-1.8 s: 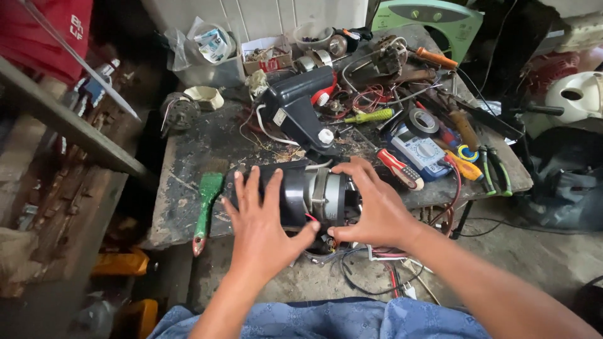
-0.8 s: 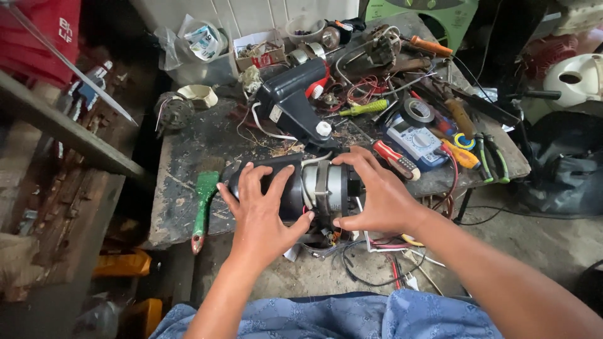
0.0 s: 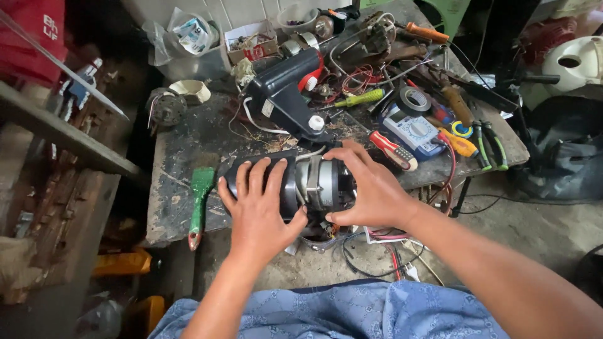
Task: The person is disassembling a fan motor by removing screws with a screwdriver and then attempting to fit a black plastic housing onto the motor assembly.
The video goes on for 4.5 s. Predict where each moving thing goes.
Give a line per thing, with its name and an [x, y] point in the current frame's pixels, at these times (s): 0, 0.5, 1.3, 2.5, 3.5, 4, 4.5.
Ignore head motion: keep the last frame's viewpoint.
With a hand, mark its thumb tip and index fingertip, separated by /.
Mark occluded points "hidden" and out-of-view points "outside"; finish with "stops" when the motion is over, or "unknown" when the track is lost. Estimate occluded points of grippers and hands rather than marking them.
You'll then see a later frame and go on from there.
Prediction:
black plastic motor housing: [264, 184] [264, 185] [281, 180] [303, 212] [313, 181] [303, 196] [300, 199]
fan motor assembly with black and red base: [304, 127] [297, 128] [293, 125] [293, 155] [293, 126] [271, 133] [260, 137]
left hand: [301, 209]/[284, 165] [272, 215]/[267, 163] [261, 181]/[244, 147] [268, 184]/[284, 182] [283, 168]/[298, 166] [280, 161]/[294, 148] [286, 192]/[281, 149]
right hand: [330, 217]/[326, 155] [313, 216]/[313, 156] [319, 218]/[320, 149] [347, 249]/[343, 164] [335, 208]/[360, 120] [304, 207]/[311, 113] [310, 216]/[327, 140]

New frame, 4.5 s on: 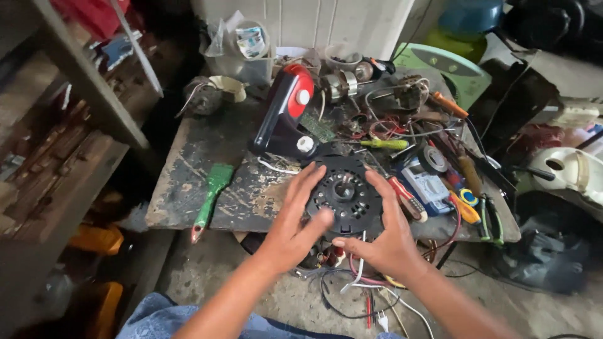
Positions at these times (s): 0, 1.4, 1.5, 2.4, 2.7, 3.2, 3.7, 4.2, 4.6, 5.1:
black plastic motor housing: [332, 221] [350, 222] [349, 221] [349, 225] [360, 220] [337, 226] [341, 223] [340, 223] [346, 220] [340, 216]
fan motor assembly with black and red base: [311, 153] [312, 154] [311, 153] [313, 155] [320, 154] [318, 152] [320, 156] [318, 155] [324, 154] [323, 162]
left hand: [328, 212]/[326, 170] [310, 202]/[319, 203] [310, 201]/[318, 201] [313, 200]/[320, 202] [317, 198]/[328, 189] [318, 198]/[309, 166] [341, 216]/[332, 173] [349, 215]/[337, 170] [352, 212]/[342, 170] [344, 219]/[336, 178]
right hand: [335, 240]/[367, 174] [316, 255]/[337, 179] [316, 254]/[337, 177] [318, 259]/[337, 184] [326, 253]/[354, 180] [347, 244]/[373, 165] [361, 230]/[363, 179] [360, 225]/[370, 177] [360, 224]/[372, 177] [358, 235]/[367, 185]

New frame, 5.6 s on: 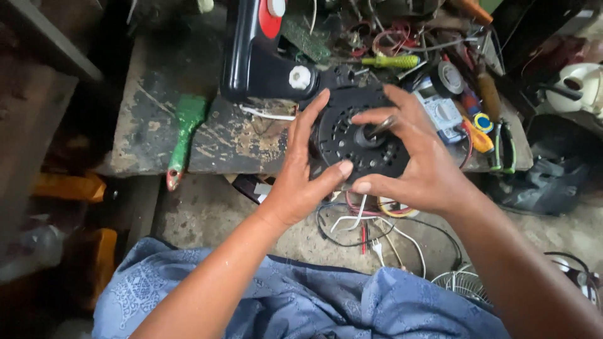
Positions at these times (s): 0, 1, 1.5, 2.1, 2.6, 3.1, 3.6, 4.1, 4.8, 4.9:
black plastic motor housing: [325, 160] [348, 158] [348, 166] [341, 177] [350, 182] [351, 185] [354, 186] [351, 187] [350, 192] [350, 193]
fan motor assembly with black and red base: [306, 85] [315, 89] [306, 92] [306, 94] [314, 96] [314, 99] [315, 103] stops
left hand: [347, 160]/[329, 98] [332, 141]/[314, 119] [329, 151]/[313, 123] [318, 145]/[320, 119] [321, 139]/[328, 131] [322, 135]/[329, 134] [328, 138]/[322, 142] [347, 139]/[336, 124] [345, 143]/[344, 133] [344, 144]/[347, 135]
right hand: [355, 185]/[358, 121] [387, 136]/[369, 118] [384, 144]/[373, 128] [375, 131]/[359, 119] [378, 129]/[362, 127] [382, 128]/[364, 130] [372, 158]/[361, 127] [372, 153]/[354, 131] [366, 156]/[347, 137] [365, 154]/[347, 136]

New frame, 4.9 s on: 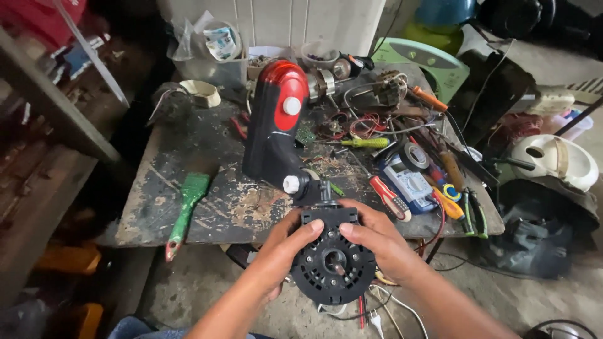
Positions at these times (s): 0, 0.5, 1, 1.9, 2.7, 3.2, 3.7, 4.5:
black plastic motor housing: [331, 262] [334, 266] [328, 266] [334, 263] [338, 242] [332, 219] stops
fan motor assembly with black and red base: [300, 186] [298, 191] [295, 190] [298, 189] [309, 177] [301, 159] [300, 157] [299, 152]
left hand: [321, 218]/[326, 208] [322, 221]/[327, 210] [306, 223]/[323, 219] [304, 217]/[320, 214] [320, 219]/[309, 179] [310, 190]/[302, 158] [330, 212]/[305, 160] [313, 198]/[302, 156]
right hand: [342, 226]/[328, 208] [340, 220]/[331, 211] [345, 220]/[327, 210] [359, 206]/[332, 196] [362, 219]/[354, 185] [360, 188]/[351, 165] [355, 214]/[361, 166] [364, 194]/[361, 158]

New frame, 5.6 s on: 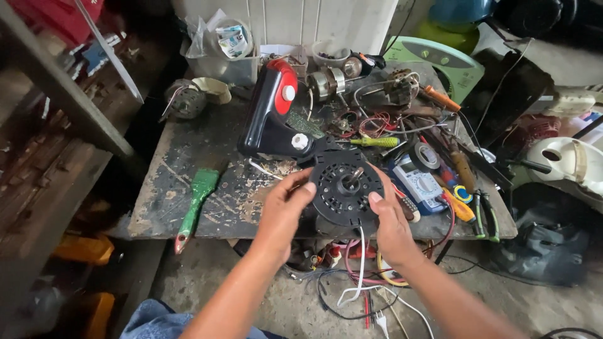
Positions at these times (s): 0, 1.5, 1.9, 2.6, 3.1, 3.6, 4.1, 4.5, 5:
black plastic motor housing: [335, 224] [339, 223] [338, 221] [355, 175] [379, 82] [305, 15] [220, 9] [212, 101] [223, 109]
fan motor assembly with black and red base: [306, 149] [311, 148] [312, 148] [302, 132] [292, 88] [335, 111] [301, 151] [282, 178] [282, 179]
left hand: [311, 187]/[311, 170] [317, 183]/[313, 155] [316, 186]/[314, 155] [306, 184]/[313, 148] [314, 145]/[305, 80] [357, 55]/[329, 16] [307, 83]/[290, 83] [283, 141]/[286, 127] [281, 145]/[277, 132]
right hand: [382, 196]/[372, 165] [383, 180]/[366, 169] [343, 236]/[379, 167] [354, 187]/[403, 120] [397, 46]/outside outside [344, 259]/[355, 165] [303, 262]/[320, 205] [306, 249]/[311, 191]

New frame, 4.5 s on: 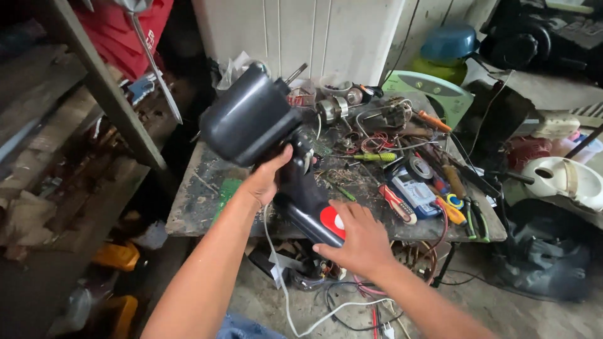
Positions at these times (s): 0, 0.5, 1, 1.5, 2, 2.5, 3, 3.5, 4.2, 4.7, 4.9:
black plastic motor housing: [247, 118] [252, 126] [249, 137] [255, 124] [261, 119] [258, 124] [256, 126] [262, 120] [255, 127] [264, 118] [321, 123]
left hand: [302, 147]/[302, 139] [299, 153]/[293, 145] [301, 154]/[286, 158] [237, 132]/[208, 126] [249, 131]/[219, 109] [244, 135]/[214, 118] [242, 141]/[221, 125] [250, 135]/[220, 107] [238, 146]/[215, 129] [253, 139]/[218, 96] [306, 157]/[294, 80]
right hand: [317, 249]/[331, 203] [319, 242]/[322, 194] [321, 230]/[324, 183] [325, 230]/[322, 184] [324, 231]/[324, 189] [301, 140]/[300, 157] [315, 160]/[307, 144] [283, 181]/[307, 141] [310, 156]/[310, 146] [307, 153]/[306, 145] [311, 156]/[309, 148]

